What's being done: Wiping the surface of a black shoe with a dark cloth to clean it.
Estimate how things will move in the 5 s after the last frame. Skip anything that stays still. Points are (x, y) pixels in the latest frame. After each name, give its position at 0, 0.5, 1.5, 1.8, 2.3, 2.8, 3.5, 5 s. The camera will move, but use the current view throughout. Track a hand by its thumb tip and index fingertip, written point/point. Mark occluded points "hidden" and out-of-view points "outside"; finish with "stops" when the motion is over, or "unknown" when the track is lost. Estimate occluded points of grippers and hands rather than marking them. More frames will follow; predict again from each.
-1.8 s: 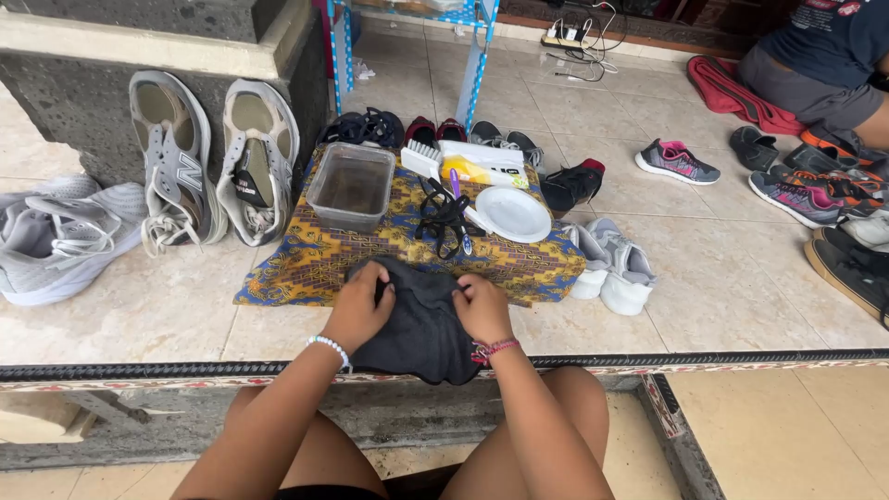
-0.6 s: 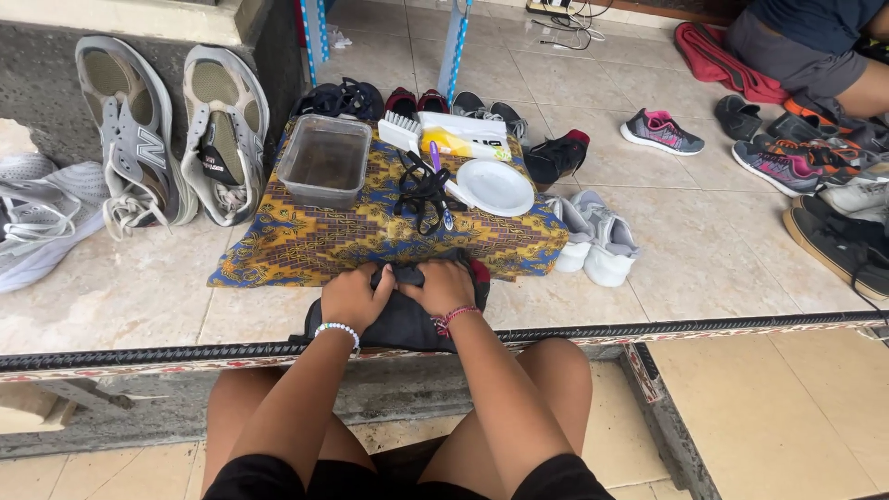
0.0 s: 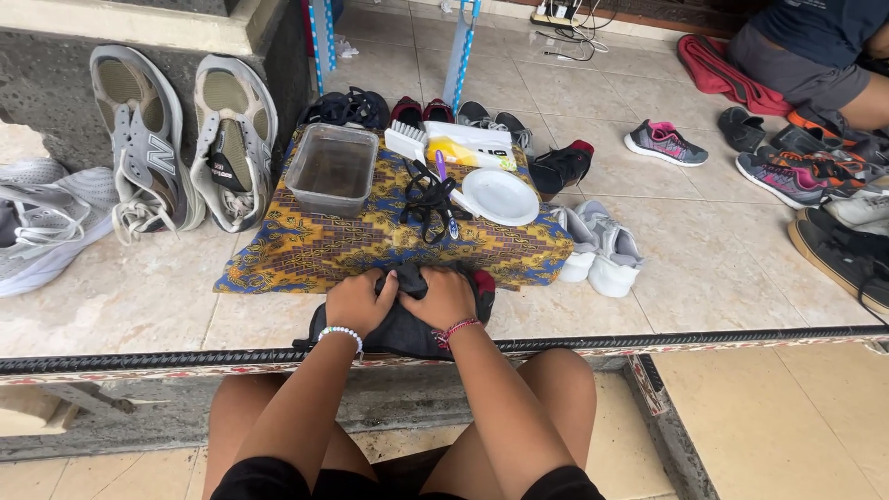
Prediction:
dark cloth with green underside: (407, 314) (404, 315) (401, 314) (399, 316) (399, 310) (390, 303) (538, 254) (425, 264)
black shoe with brown-edged sole: (417, 319) (415, 321) (409, 320) (407, 321) (405, 313) (396, 313) (413, 295) (400, 286)
left hand: (393, 279)/(383, 280) (392, 279)/(383, 284) (389, 279)/(382, 283) (388, 279)/(379, 282) (388, 271)/(382, 274) (356, 292)/(353, 283) (418, 328)/(411, 299) (390, 265)/(407, 254)
right hand: (399, 296)/(419, 288) (413, 293)/(414, 279) (406, 291)/(414, 274) (406, 295)/(410, 284) (403, 288)/(414, 278) (418, 270)/(422, 271) (598, 261)/(577, 239) (407, 295)/(397, 283)

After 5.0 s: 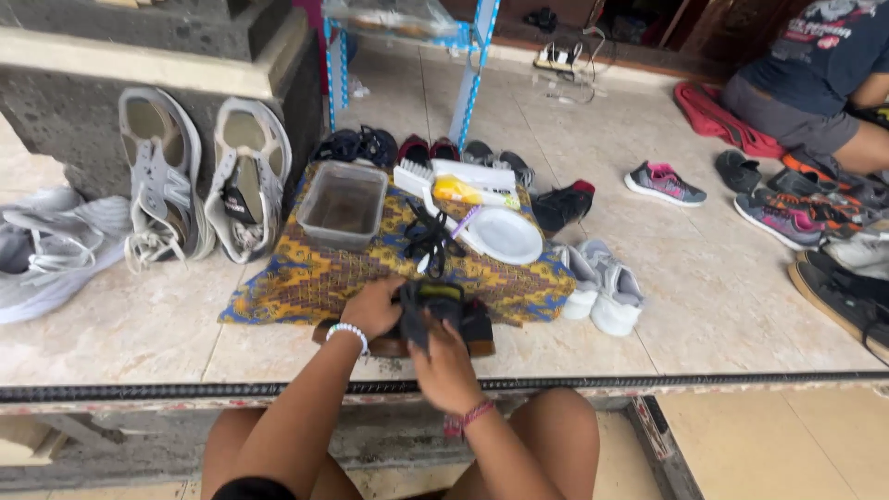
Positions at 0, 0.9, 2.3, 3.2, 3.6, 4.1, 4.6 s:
dark cloth with green underside: (431, 308) (567, 316) (424, 323) (378, 284) (412, 295) (411, 313) (410, 340)
black shoe with brown-edged sole: (406, 331) (420, 339) (422, 335) (434, 333) (434, 333) (434, 333) (425, 338)
left hand: (396, 306)/(412, 296) (400, 309)/(390, 320) (387, 332)/(392, 319) (301, 212)/(365, 236) (363, 233)/(400, 248) (373, 272)/(379, 269) (370, 322)/(365, 302)
right hand: (412, 339)/(402, 326) (543, 328)/(565, 316) (447, 289)/(448, 294) (469, 292)/(444, 307) (447, 316)/(442, 312) (488, 291)/(487, 285) (472, 291)/(462, 297)

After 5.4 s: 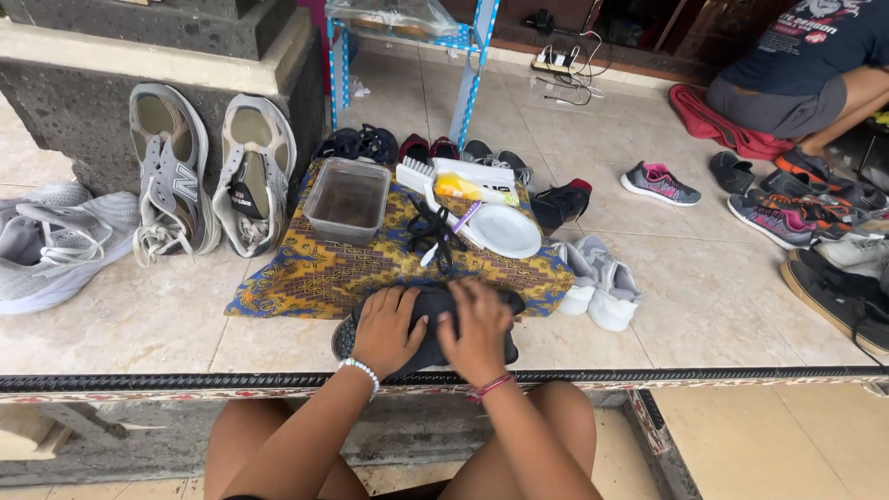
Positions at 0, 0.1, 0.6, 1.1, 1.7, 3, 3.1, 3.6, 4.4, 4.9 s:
black shoe with brown-edged sole: (424, 331) (421, 336) (429, 335) (436, 335) (443, 335) (426, 342) stops
left hand: (424, 318)/(415, 291) (423, 318)/(414, 293) (411, 318)/(418, 296) (408, 314)/(408, 297) (404, 315)/(408, 298) (407, 316)/(405, 308) stops
right hand: (447, 316)/(450, 286) (428, 319)/(433, 293) (416, 323)/(434, 291) (436, 324)/(480, 291) (458, 314)/(496, 287) (465, 315)/(490, 297) (466, 315)/(489, 298) (456, 314)/(463, 310) (458, 318)/(479, 296) (468, 320)/(472, 302)

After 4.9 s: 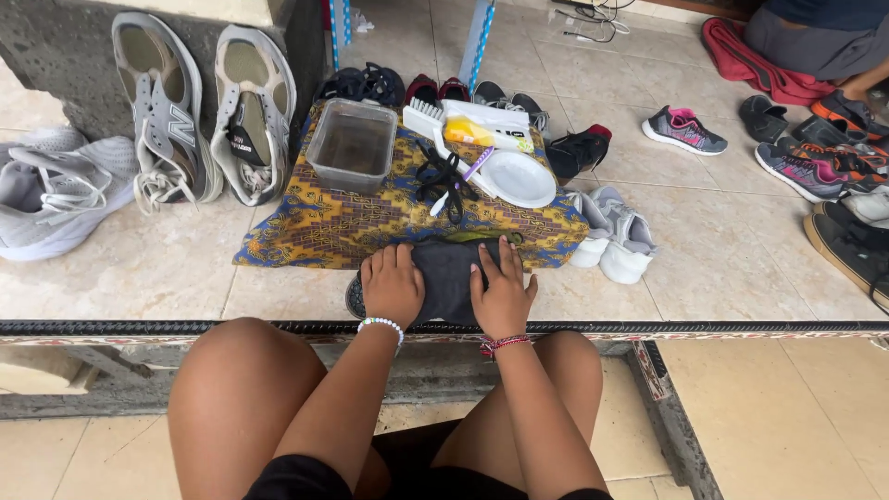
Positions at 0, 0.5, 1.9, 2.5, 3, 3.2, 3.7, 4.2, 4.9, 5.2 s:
left hand: (413, 267)/(409, 255) (412, 264)/(407, 252) (424, 257)/(414, 251) (423, 258)/(414, 255) (426, 258)/(415, 253) (424, 257)/(414, 254) (432, 254)/(414, 254) stops
right hand: (476, 266)/(480, 249) (474, 262)/(492, 241) (524, 250)/(530, 222) (453, 279)/(455, 253) (484, 269)/(502, 250) (475, 271)/(499, 253) (491, 262)/(490, 255) (487, 268)/(503, 247) (492, 273)/(492, 259) (479, 275)/(484, 270)

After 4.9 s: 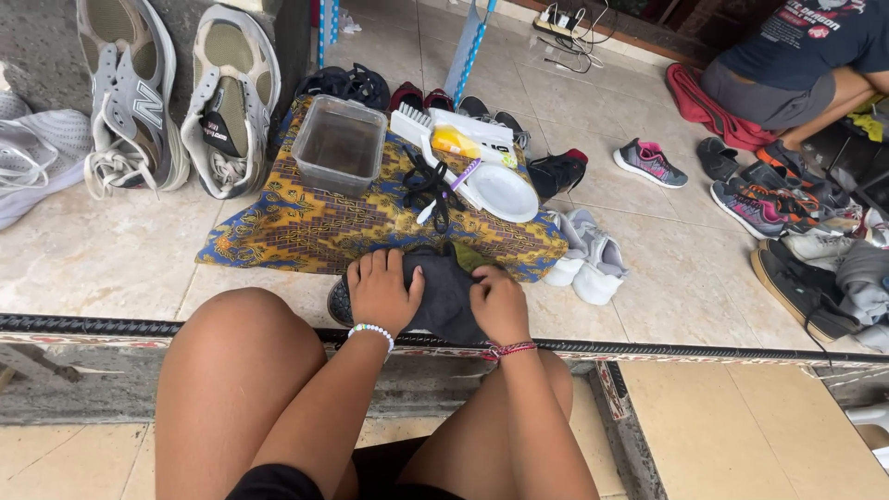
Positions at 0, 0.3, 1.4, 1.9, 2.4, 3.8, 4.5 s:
dark cloth with green underside: (444, 293) (442, 291) (328, 214) (396, 271) (375, 279) (366, 269) (368, 272)
black shoe with brown-edged sole: (421, 297) (421, 295) (422, 287) (419, 287) (425, 288) (419, 277) (418, 281)
left hand: (418, 270)/(398, 261) (419, 270)/(399, 260) (279, 181)/(288, 149) (462, 280)/(453, 260) (442, 277)/(443, 259) (422, 269)/(426, 255) (429, 282)/(436, 272)
right hand: (476, 287)/(476, 274) (462, 289)/(467, 283) (478, 270)/(495, 261) (474, 268)/(489, 258) (464, 311)/(482, 258) (456, 303)/(481, 255) (455, 304)/(480, 256)

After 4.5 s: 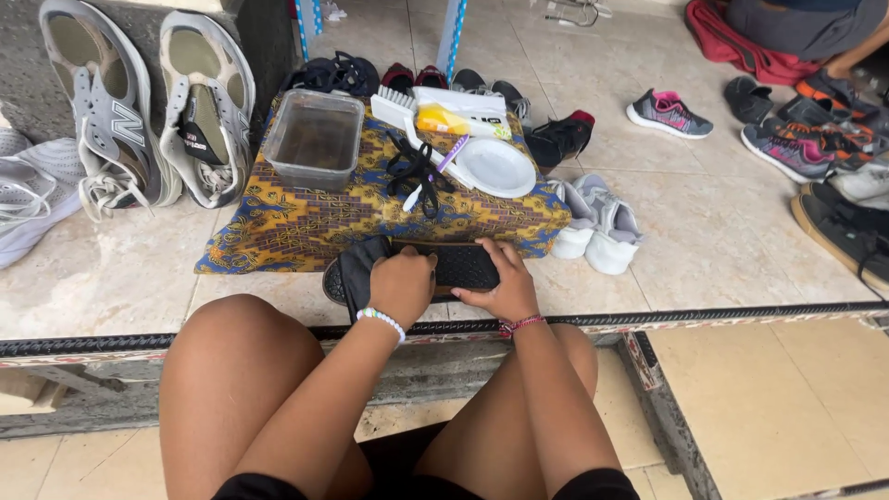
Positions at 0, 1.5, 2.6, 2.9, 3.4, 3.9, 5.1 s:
dark cloth with green underside: (364, 271) (369, 309) (374, 349) (395, 352) (397, 357) (371, 357) (343, 346)
left hand: (427, 274)/(435, 263) (436, 327)/(434, 285) (415, 289)/(400, 247) (411, 295)/(394, 258) (409, 300)/(385, 260) (394, 299)/(380, 260) (409, 318)/(395, 274)

